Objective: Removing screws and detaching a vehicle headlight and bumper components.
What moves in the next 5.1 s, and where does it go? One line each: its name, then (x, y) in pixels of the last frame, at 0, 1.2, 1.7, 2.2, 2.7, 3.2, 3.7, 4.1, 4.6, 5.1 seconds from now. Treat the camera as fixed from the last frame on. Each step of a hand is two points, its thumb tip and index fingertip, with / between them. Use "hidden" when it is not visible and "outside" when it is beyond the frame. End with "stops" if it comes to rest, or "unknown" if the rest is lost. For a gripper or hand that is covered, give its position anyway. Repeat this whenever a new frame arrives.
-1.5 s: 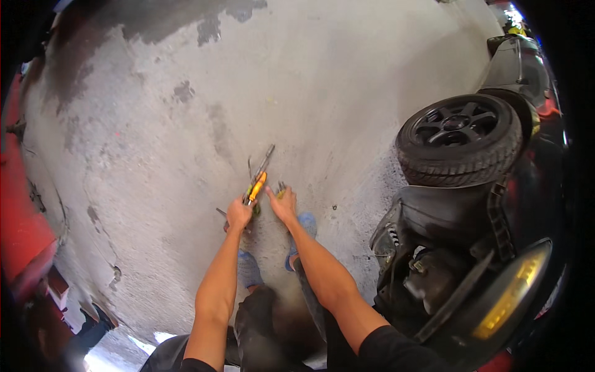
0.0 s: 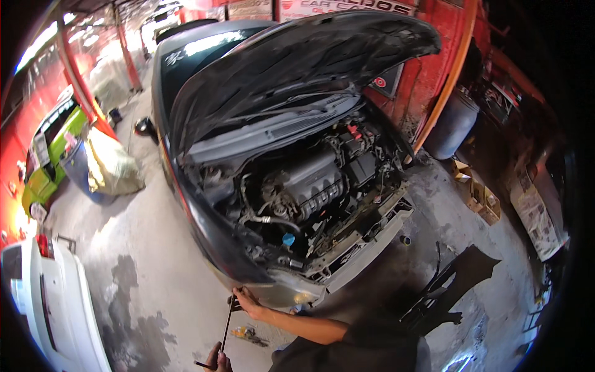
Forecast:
T-handle socket wrench: (226, 333) (313, 273) (273, 295) (224, 285) (222, 254) (225, 249) (218, 252) (215, 253) (220, 260) (230, 257)
left hand: (218, 355)/(219, 345) (306, 290)/(305, 285) (272, 312)/(270, 314) (213, 294)/(215, 289) (213, 260)/(210, 260) (211, 255)/(214, 251) (208, 251)/(216, 246) (208, 252)/(215, 245) (212, 256)/(223, 250) (230, 258)/(236, 253)
right hand: (233, 288)/(232, 292) (325, 247)/(324, 251) (287, 262)/(283, 264) (252, 282)/(247, 277) (255, 289)/(251, 290) (234, 287)/(228, 290) (229, 255)/(219, 264) (228, 254)/(225, 257) (228, 262)/(224, 261) (232, 265)/(225, 265)

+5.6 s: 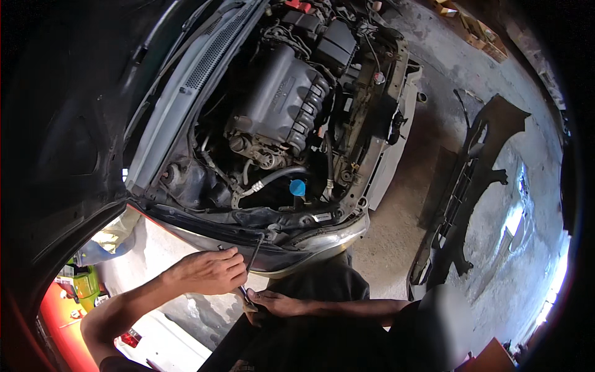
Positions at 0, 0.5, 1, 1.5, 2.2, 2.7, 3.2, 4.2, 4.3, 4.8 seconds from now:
T-handle socket wrench: (250, 267) (245, 269) (238, 278) (240, 286) (248, 268) (244, 262) (255, 258) (250, 251) (250, 253) (260, 244)
left hand: (233, 277)/(232, 273) (227, 295)/(222, 290) (232, 300)/(235, 310) (245, 305)/(242, 298) (235, 288)/(232, 279) (234, 280)/(230, 266) (241, 278)/(239, 262) (247, 271)/(238, 270) (243, 279)/(239, 272) (250, 268)/(241, 264)
right hand: (247, 294)/(252, 313) (235, 308)/(240, 323) (238, 263)/(259, 295) (248, 270)/(243, 276) (260, 246)/(254, 247) (258, 245)/(250, 248) (265, 237)/(258, 238) (262, 237)/(256, 241) (262, 238)/(256, 241) (261, 237)/(257, 236)

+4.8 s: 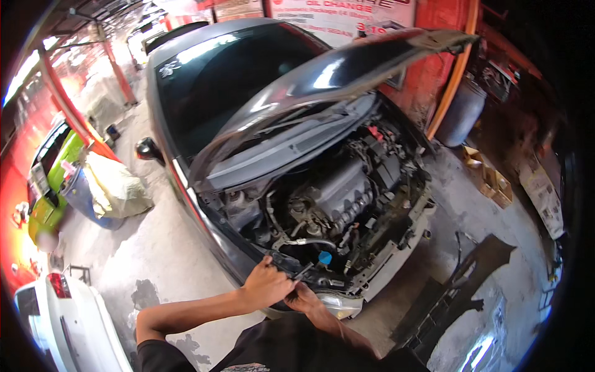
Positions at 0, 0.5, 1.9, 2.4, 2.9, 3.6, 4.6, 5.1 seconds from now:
T-handle socket wrench: (297, 278) (293, 290) (266, 272) (267, 283) (283, 277) (293, 269) (277, 267) (286, 272)
left hand: (295, 285)/(286, 280) (300, 282)/(303, 264) (260, 277)/(245, 274) (305, 256)/(308, 253) (283, 292)/(279, 281) (292, 275)/(300, 247) (280, 245)/(276, 241) (303, 263)/(297, 257)
right hand: (291, 279)/(288, 276) (295, 279)/(291, 277) (283, 274)/(280, 271) (269, 274)/(267, 275) (286, 286)/(290, 283) (275, 280)/(282, 273) (276, 273)/(278, 269) (269, 274)/(271, 265)

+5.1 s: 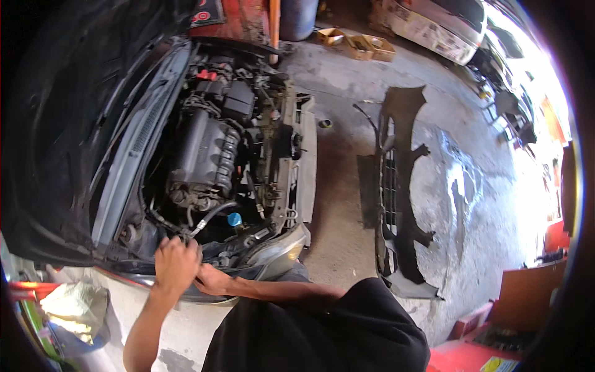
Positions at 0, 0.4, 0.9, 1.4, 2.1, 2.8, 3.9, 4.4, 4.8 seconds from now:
T-handle socket wrench: (196, 270) (189, 251) (183, 252) (189, 253) (199, 252) (222, 246) (158, 314) (158, 311) (168, 305)
left hand: (196, 254)/(187, 253) (197, 291)/(187, 291) (202, 275)/(203, 246) (189, 282)/(181, 251) (196, 289)/(197, 258) (207, 254)/(199, 257) (163, 326)/(173, 333) (160, 316)/(173, 318) (170, 309)/(181, 310)
right hand: (190, 281)/(185, 272) (193, 261)/(192, 258) (198, 264)/(198, 260) (205, 266)/(201, 261) (213, 269)/(209, 264) (229, 259)/(221, 255) (225, 260)/(226, 251) (230, 254)/(227, 244) (234, 252)/(229, 245)

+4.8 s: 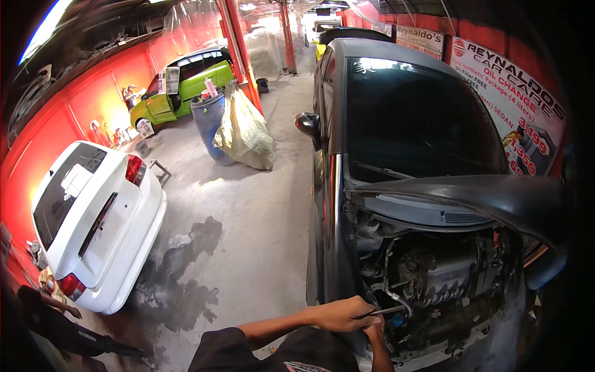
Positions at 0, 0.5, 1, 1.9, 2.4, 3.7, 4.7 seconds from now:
T-handle socket wrench: (377, 313) (375, 310) (366, 306) (352, 317) (333, 326) (373, 340) (389, 319)
left hand: (379, 319)/(368, 322) (377, 316)/(367, 319) (359, 315)/(349, 318) (365, 328)/(352, 330) (336, 335)/(344, 328) (362, 339)/(365, 328) (388, 332)/(374, 336)
right hand: (360, 321)/(365, 315) (364, 317)/(370, 317) (355, 315)/(359, 315) (363, 318)/(355, 323) (344, 316)/(341, 322) (395, 341)/(376, 346) (398, 299)/(390, 302)

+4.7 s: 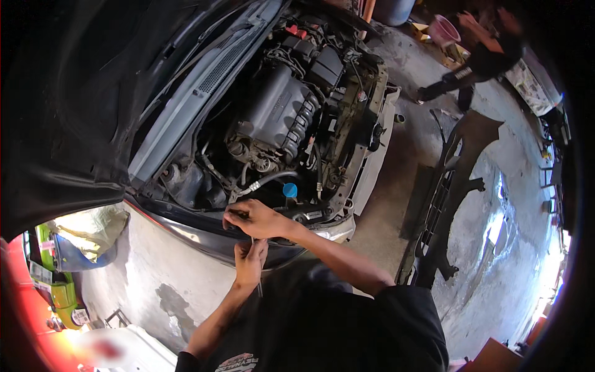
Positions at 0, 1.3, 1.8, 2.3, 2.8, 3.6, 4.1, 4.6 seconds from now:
T-handle socket wrench: (249, 232) (258, 236) (267, 222) (240, 227) (273, 242) (290, 231) (285, 243) (277, 251)
left hand: (267, 238)/(261, 256) (264, 251)/(257, 240) (280, 231)/(277, 213) (211, 209)/(223, 213) (265, 253)/(259, 239) (291, 233)/(290, 244) (281, 256)/(279, 222) (276, 262)/(261, 231)
right hand: (227, 215)/(230, 222) (258, 249)/(253, 236) (258, 241)/(256, 234) (250, 235)/(246, 226) (269, 242)/(263, 235) (281, 243)/(276, 237) (278, 247)/(268, 240) (289, 272)/(288, 267)

